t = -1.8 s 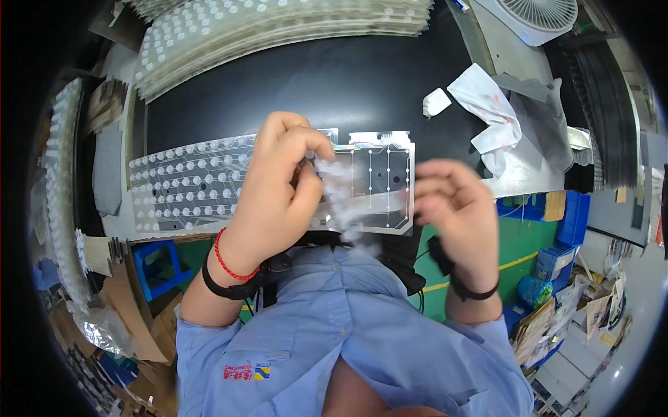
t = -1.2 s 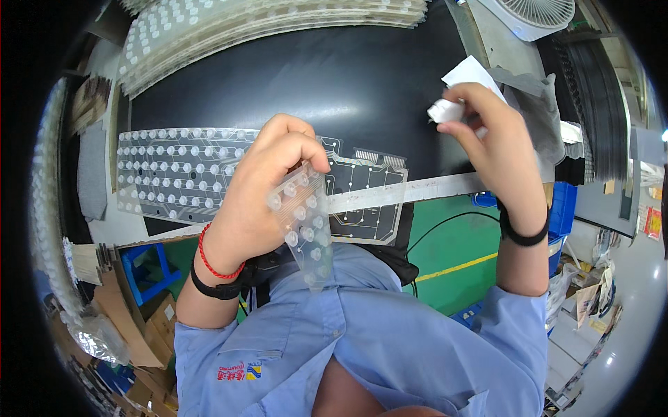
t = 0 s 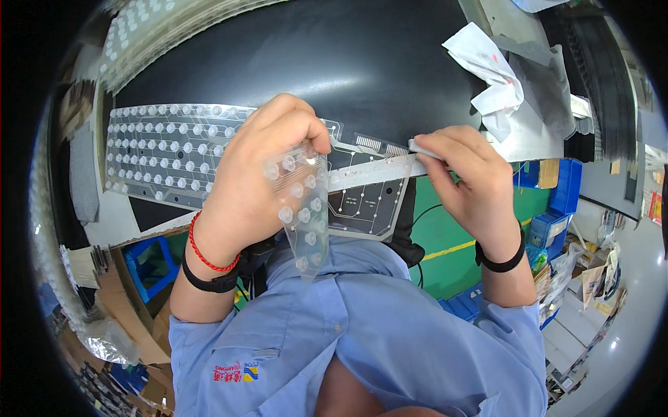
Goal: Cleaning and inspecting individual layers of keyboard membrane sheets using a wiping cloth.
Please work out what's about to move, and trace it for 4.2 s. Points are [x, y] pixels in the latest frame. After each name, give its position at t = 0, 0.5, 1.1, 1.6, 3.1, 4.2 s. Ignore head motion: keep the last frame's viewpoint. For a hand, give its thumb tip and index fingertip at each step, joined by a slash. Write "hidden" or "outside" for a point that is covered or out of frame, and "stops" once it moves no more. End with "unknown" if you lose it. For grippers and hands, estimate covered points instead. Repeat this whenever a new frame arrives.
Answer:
clear keyboard membrane sheet with white domes: [245, 162] [247, 160] [252, 162] [257, 166] [234, 163] [240, 177]
small folded white wiping pad: [422, 148] [349, 142] [427, 146] [397, 153] [441, 69] [441, 69]
white cloth with pink stains: [493, 77] [493, 77] [493, 77] [493, 77] [500, 75] [482, 118]
left hand: [307, 173]/[316, 151] [305, 170]/[314, 145] [308, 172]/[315, 149] [309, 168]/[308, 145] [304, 181]/[301, 157] [284, 171]/[284, 158]
right hand: [417, 158]/[412, 140] [362, 153]/[352, 136] [429, 161]/[427, 140] [404, 165]/[401, 149] [534, 74]/[522, 48] [518, 127]/[504, 107]

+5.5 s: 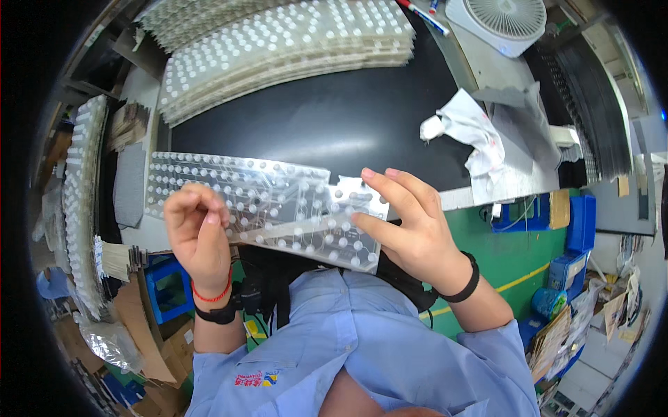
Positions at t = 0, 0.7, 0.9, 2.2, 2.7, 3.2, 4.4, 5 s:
clear keyboard membrane sheet with white domes: [266, 206] [352, 104] [340, 106] [274, 35] [259, 36] [272, 47] stops
clear keyboard membrane sheet with white domes: [79, 193] [79, 193] [79, 193] [79, 193] [79, 193] [78, 197] [64, 265] [244, 170]
left hand: [213, 213]/[197, 194] [176, 216]/[166, 217] [182, 210]/[168, 197] [154, 59]/[157, 59] [145, 75]/[143, 78] [83, 233]/[73, 223] [105, 232]/[94, 224] [243, 229]/[266, 206]
right hand: [385, 222]/[362, 213] [459, 44]/[443, 30] [477, 21]/[469, 10] [395, 6]/outside outside [407, 224]/[381, 138] [415, 173]/[389, 156] [446, 148]/[405, 139]

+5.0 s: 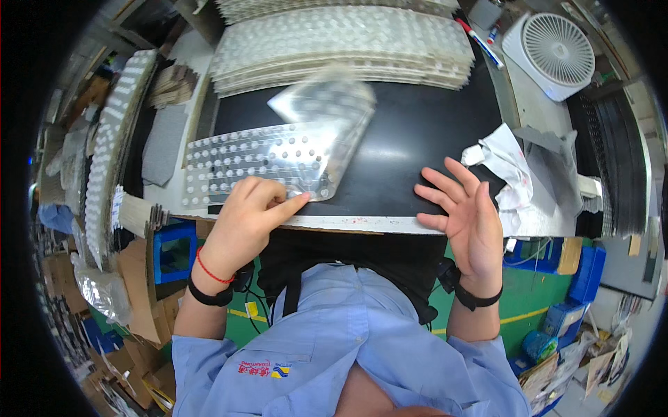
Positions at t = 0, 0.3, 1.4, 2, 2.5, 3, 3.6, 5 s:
clear keyboard membrane sheet with white domes: [287, 156] [322, 169] [320, 181] [318, 182] [322, 185] [325, 187] [316, 189] [313, 187]
small folded white wiping pad: [472, 155] [472, 155] [473, 156] [500, 225] [493, 254] [504, 277] [434, 190] [394, 194]
left hand: [274, 213]/[303, 196] [264, 218]/[296, 204] [360, 202]/[361, 191] [359, 201]/[360, 195] [354, 196]/[353, 190] [358, 197]/[356, 192] [349, 210]/[352, 203] [352, 211]/[355, 207]
right hand: [483, 180]/[446, 162] [439, 195]/[442, 165] [483, 180]/[479, 147] [498, 236]/[506, 222] [496, 262]/[500, 248] [511, 283]/[507, 270] [439, 200]/[436, 183] [413, 219]/[398, 200]

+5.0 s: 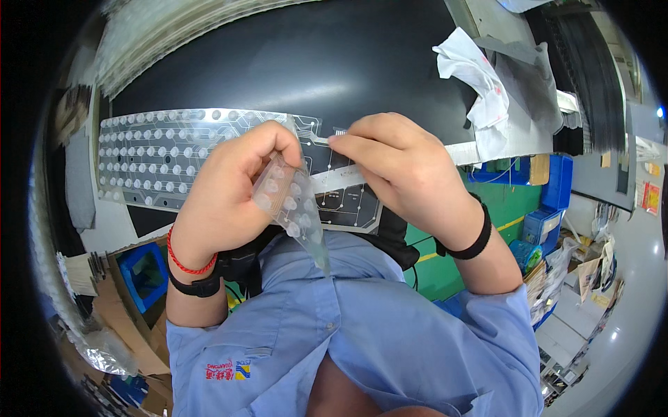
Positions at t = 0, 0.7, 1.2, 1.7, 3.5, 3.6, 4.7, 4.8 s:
clear keyboard membrane sheet with white domes: [232, 162] [232, 161] [231, 158] [234, 160] [224, 164] [225, 165] outside outside
small folded white wiping pad: [340, 139] [373, 146] [406, 60] [406, 53] stops
white cloth with pink stains: [480, 83] [480, 83] [469, 92] [455, 102] [493, 89] stops
left hand: [291, 175]/[292, 169] [284, 183]/[285, 170] [290, 178]/[288, 171] [289, 176]/[292, 170] [276, 179]/[272, 178] [275, 178]/[269, 177] [103, 280]/[89, 277] unknown
right hand: [372, 164]/[347, 145] [392, 162]/[376, 144] [405, 67]/[397, 41] [491, 99]/[474, 78] [387, 197]/[379, 207] [383, 198]/[375, 207] outside outside

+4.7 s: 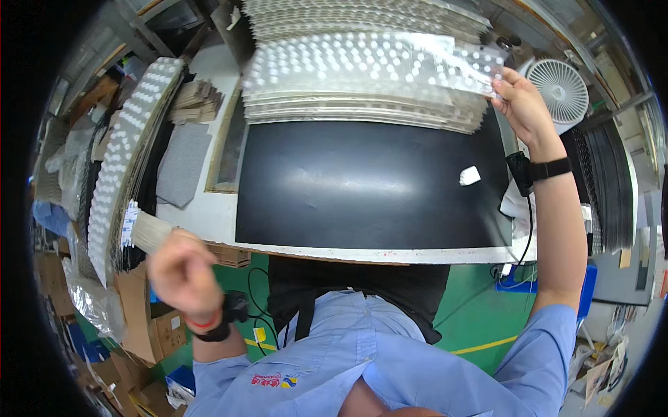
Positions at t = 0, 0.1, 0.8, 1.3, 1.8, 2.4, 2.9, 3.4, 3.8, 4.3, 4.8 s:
clear keyboard membrane sheet with white domes: [376, 63] [363, 68] stops
clear keyboard membrane sheet with white domes: [117, 151] [117, 151] [115, 160] [102, 133] [329, 219] [343, 223] stops
small folded white wiping pad: [470, 176] [470, 176] [470, 176] [470, 176] [470, 176] [470, 176] [467, 175] [434, 226] [452, 230] [438, 230] [455, 236]
left hand: [194, 252]/[187, 241] [101, 237]/[94, 220] [86, 261]/[81, 264] [62, 286]/[59, 278] [184, 197]/[173, 167] [400, 226]/[409, 211] [396, 229]/[397, 221] [389, 244]/[391, 238] [385, 242]/[395, 232] [389, 243]/[395, 236] [388, 237]/[393, 232]
right hand: [496, 82]/[487, 70] [481, 77]/[470, 70] [500, 189]/[486, 148] [460, 224]/[443, 199] [457, 236]/[454, 213] [456, 244]/[464, 218] [466, 182]/[468, 166] [442, 243]/[439, 227] [454, 240]/[454, 228] [443, 241]/[440, 226] [461, 249]/[458, 235]

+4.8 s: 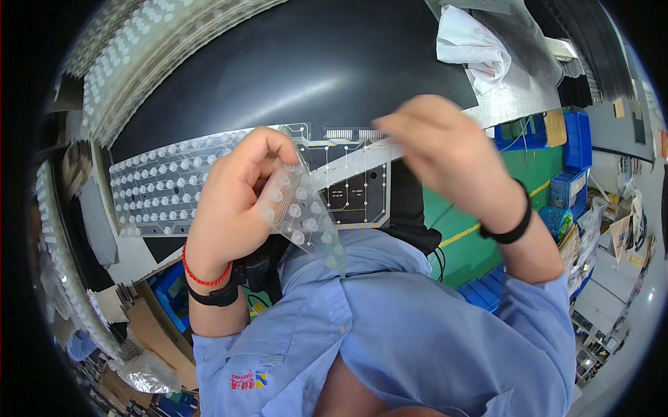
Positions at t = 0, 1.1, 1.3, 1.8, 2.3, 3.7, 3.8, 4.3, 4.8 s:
clear keyboard membrane sheet with white domes: [242, 182] [250, 184] [248, 181] [243, 183] [239, 185] [253, 161] [256, 148] outside outside
small folded white wiping pad: [384, 127] [450, 135] [405, 71] [403, 46] stops
white cloth with pink stains: [473, 48] [473, 48] [473, 48] [477, 47] [394, 124] [471, 66] stops
left hand: [285, 172]/[289, 164] [286, 177]/[289, 163] [293, 176]/[295, 165] [298, 179]/[294, 164] [297, 174]/[296, 161] [136, 231]/[113, 195] [136, 231]/[112, 199] [55, 135]/[55, 123] [85, 90]/[99, 86]
right hand: [404, 143]/[389, 124] [460, 146]/[452, 130] [417, 73]/[407, 54] [502, 75]/[483, 56] [441, 135]/[417, 117] [409, 139]/[402, 125] [432, 101]/[425, 91] outside outside

